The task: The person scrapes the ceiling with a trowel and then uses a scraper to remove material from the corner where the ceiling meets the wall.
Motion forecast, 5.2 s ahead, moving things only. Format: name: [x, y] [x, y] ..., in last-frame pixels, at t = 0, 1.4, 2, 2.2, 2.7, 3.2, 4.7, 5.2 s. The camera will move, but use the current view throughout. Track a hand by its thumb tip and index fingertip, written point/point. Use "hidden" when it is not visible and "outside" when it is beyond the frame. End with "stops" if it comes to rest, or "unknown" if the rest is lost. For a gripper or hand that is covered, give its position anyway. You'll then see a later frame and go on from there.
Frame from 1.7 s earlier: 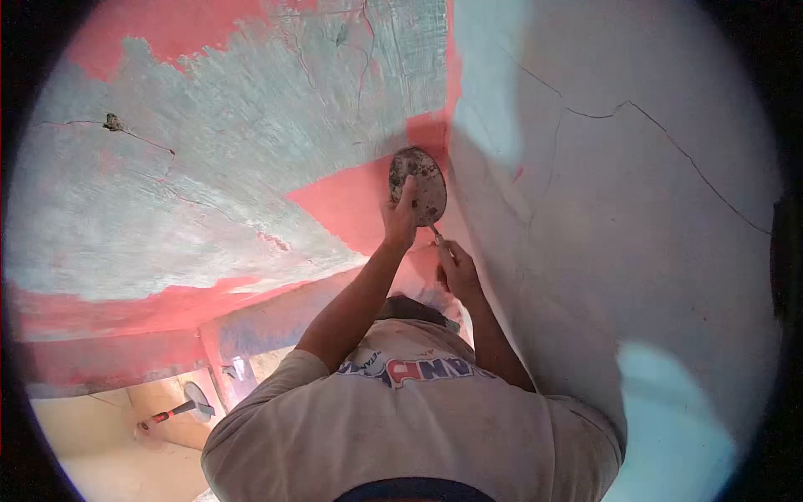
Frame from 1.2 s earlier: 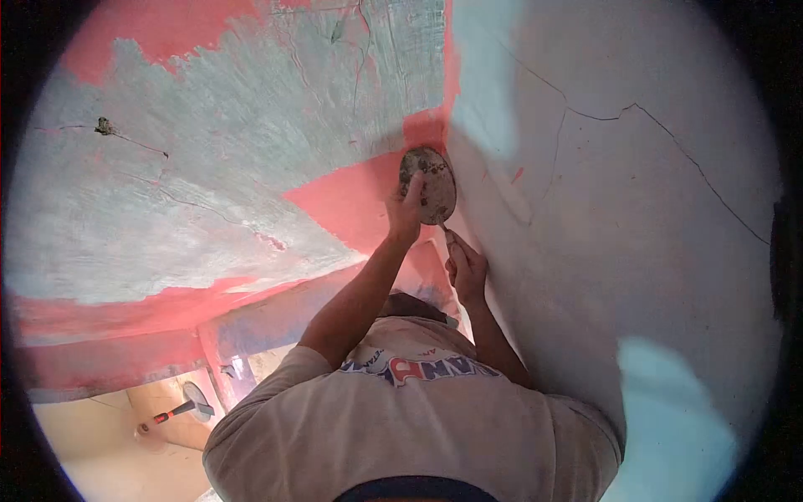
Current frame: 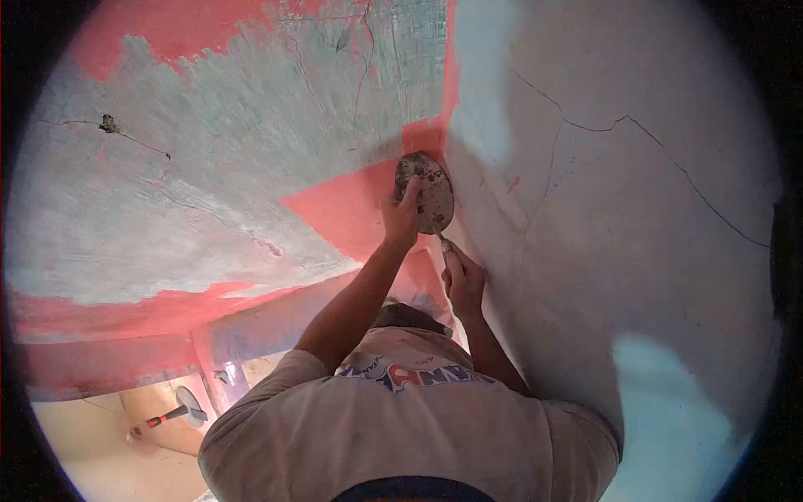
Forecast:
oval-bladed trowel with wooden handle: [429, 206] [427, 212] [428, 199] [428, 192] [429, 201] [430, 188] [425, 208] [423, 209]
left hand: [414, 180]/[420, 180] [411, 185]/[415, 183] [411, 171]/[413, 166] [412, 167]/[417, 165] [412, 169]/[416, 167] [412, 164]/[417, 160] [408, 179]/[415, 182] [411, 184]/[414, 187]

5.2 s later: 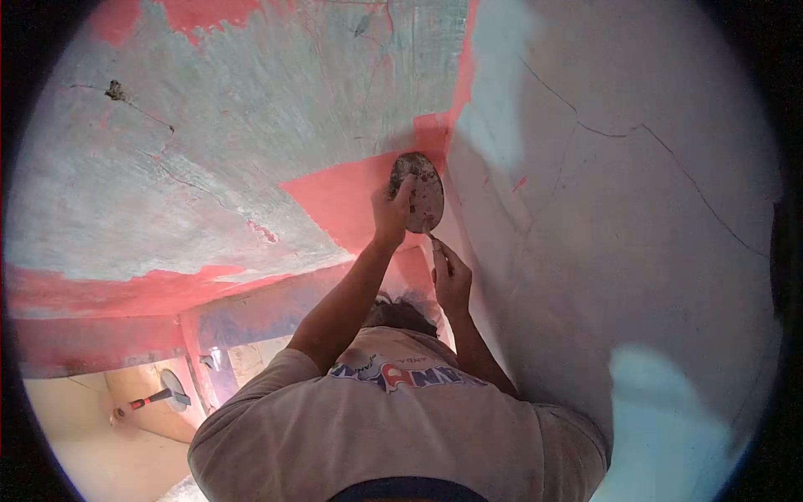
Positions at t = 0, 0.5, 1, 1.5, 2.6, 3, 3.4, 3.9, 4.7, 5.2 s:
oval-bladed trowel with wooden handle: [422, 205] [426, 204] [429, 187] [426, 202] [420, 195] [423, 180] [425, 175] [419, 189] [423, 177] [424, 189]
left hand: [412, 179]/[414, 182] [422, 191]/[427, 191] [423, 181]/[428, 176] [422, 183]/[426, 179] [417, 175]/[417, 170] [421, 165]/[422, 164] [421, 168]/[423, 164] [415, 174]/[418, 174] [417, 166]/[418, 167] [420, 174]/[421, 171]
right hand: [436, 251]/[436, 239] [439, 251]/[441, 236] [445, 242]/[445, 225] [442, 249]/[444, 232] [438, 244]/[439, 227] [440, 238]/[439, 222] [442, 236]/[441, 220] [435, 244]/[436, 228] [438, 235]/[435, 221] [440, 240]/[438, 223]

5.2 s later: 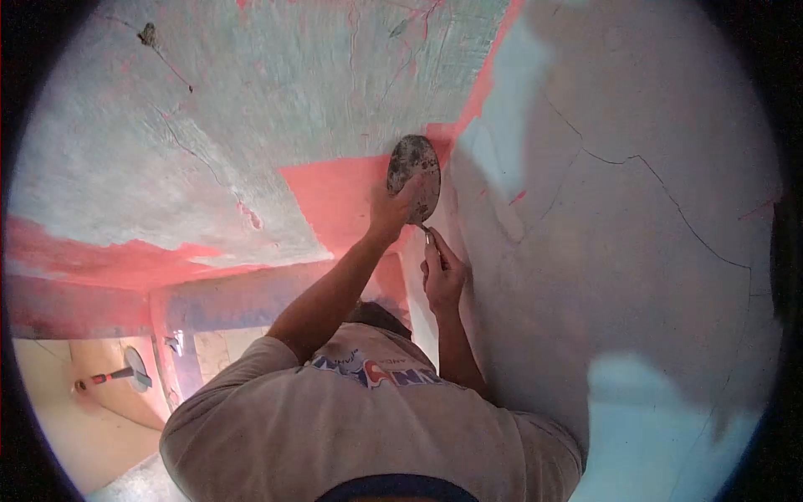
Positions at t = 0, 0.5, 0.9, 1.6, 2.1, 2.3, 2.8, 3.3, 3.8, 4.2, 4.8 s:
oval-bladed trowel with wooden handle: [420, 193] [424, 187] [418, 210] [422, 208] [424, 203] [437, 173] [421, 214] [424, 214] [426, 206] [427, 200] [424, 206]
left hand: [419, 179]/[419, 176] [422, 176]/[422, 173] [419, 193]/[420, 190] [422, 190]/[423, 190] [424, 186]/[422, 183] [436, 159]/[436, 154] [418, 200]/[420, 199] [420, 188]/[422, 190] [422, 180]/[424, 182] [424, 170]/[427, 172] [421, 178]/[423, 177]
right hand: [430, 243]/[429, 228] [430, 241]/[430, 224] [426, 253]/[427, 241] [429, 251]/[427, 239] [433, 245]/[432, 234] [436, 230]/[435, 216] [432, 261]/[435, 245] [436, 259]/[438, 246] [435, 255]/[438, 242] stops

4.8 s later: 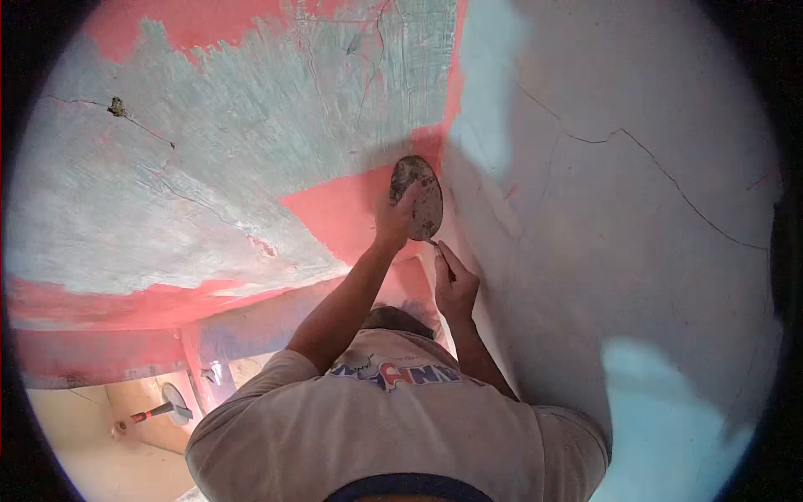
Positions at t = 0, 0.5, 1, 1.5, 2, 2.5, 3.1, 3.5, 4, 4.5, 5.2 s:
oval-bladed trowel with wooden handle: [423, 211] [425, 199] [426, 188] [421, 210] [426, 197] [423, 209] [428, 195] [430, 183] [351, 218] [339, 222] [344, 181]
left hand: [415, 184]/[418, 181] [419, 172]/[421, 167] [419, 159]/[417, 153] [416, 184]/[419, 184] [418, 172]/[421, 171] [417, 183]/[420, 182] [421, 174]/[423, 174] [421, 158]/[420, 156] [369, 234]/[379, 212] [327, 231]/[343, 223] [333, 183]/[348, 173]
right hand: [441, 253]/[441, 242] [443, 250]/[445, 236] [444, 243]/[446, 228] [437, 254]/[440, 240] [442, 248]/[443, 236] [439, 252]/[441, 239] [443, 247]/[444, 233] [444, 238]/[446, 221] [380, 282]/[371, 261] [364, 255]/[357, 243] [370, 158]/[357, 157]

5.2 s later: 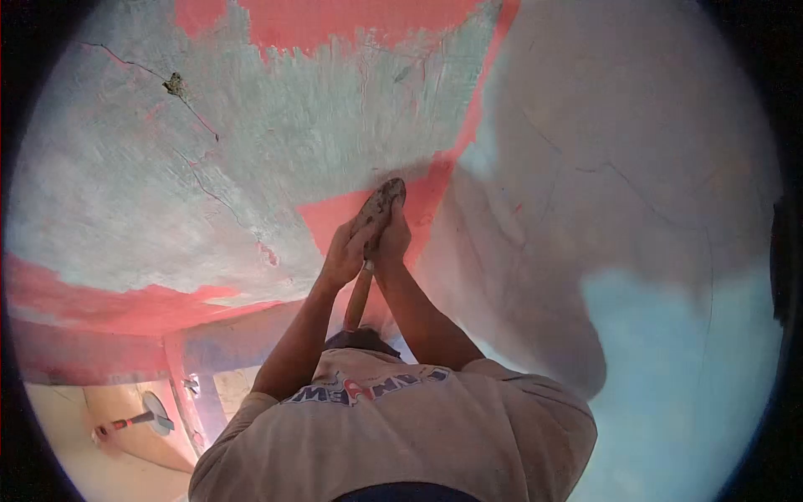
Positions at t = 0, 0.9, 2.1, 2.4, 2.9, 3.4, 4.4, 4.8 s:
oval-bladed trowel with wooden handle: [375, 223] [402, 218] [408, 212] [414, 213] [419, 210] [410, 215] [405, 210] [401, 211]
left hand: [371, 227]/[383, 217] [405, 222]/[406, 214] [409, 220]/[412, 210] [416, 219]/[416, 209] [418, 218]/[419, 208] [411, 220]/[413, 209] [412, 223]/[415, 204] [407, 222]/[408, 213]
right hand: [400, 202]/[386, 199] [417, 195]/[398, 196] [424, 189]/[411, 185] [433, 189]/[418, 183] [435, 190]/[422, 177] [426, 193]/[414, 180] [425, 186]/[403, 191] [421, 186]/[401, 188]

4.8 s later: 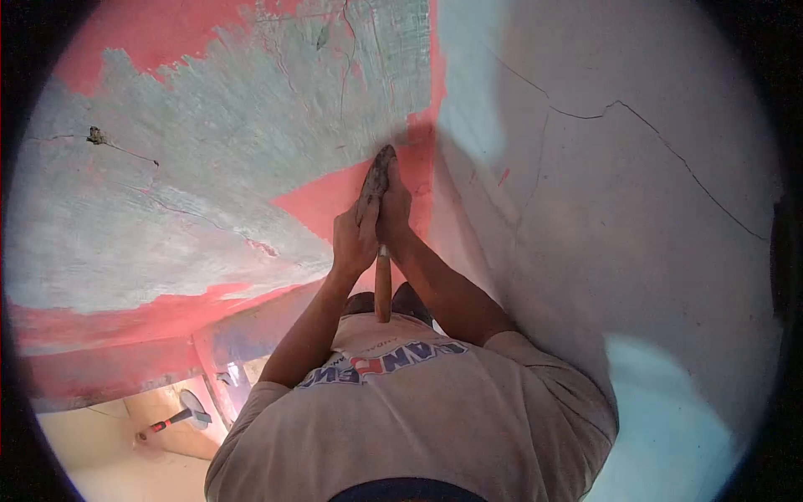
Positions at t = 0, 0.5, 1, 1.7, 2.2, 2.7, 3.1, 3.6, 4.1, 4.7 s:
oval-bladed trowel with wooden handle: [374, 192] [384, 188] [392, 184] [397, 181] [389, 186] [383, 188] [397, 179] [393, 182] [390, 181] [379, 191]
left hand: [377, 205]/[381, 194] [386, 194]/[389, 192] [390, 196]/[392, 191] [395, 192]/[398, 184] [390, 198]/[393, 188] [380, 198]/[387, 194] [394, 190]/[397, 179] [391, 194]/[394, 191] [387, 191]/[391, 189] [378, 199]/[385, 190]
right hand: [394, 161]/[375, 165] [406, 157]/[389, 150] [409, 155]/[385, 160] [421, 151]/[404, 140] [412, 155]/[390, 153] [407, 154]/[384, 154] [420, 149]/[401, 141] [418, 153]/[396, 150] [413, 151]/[396, 144] [405, 155]/[380, 160]

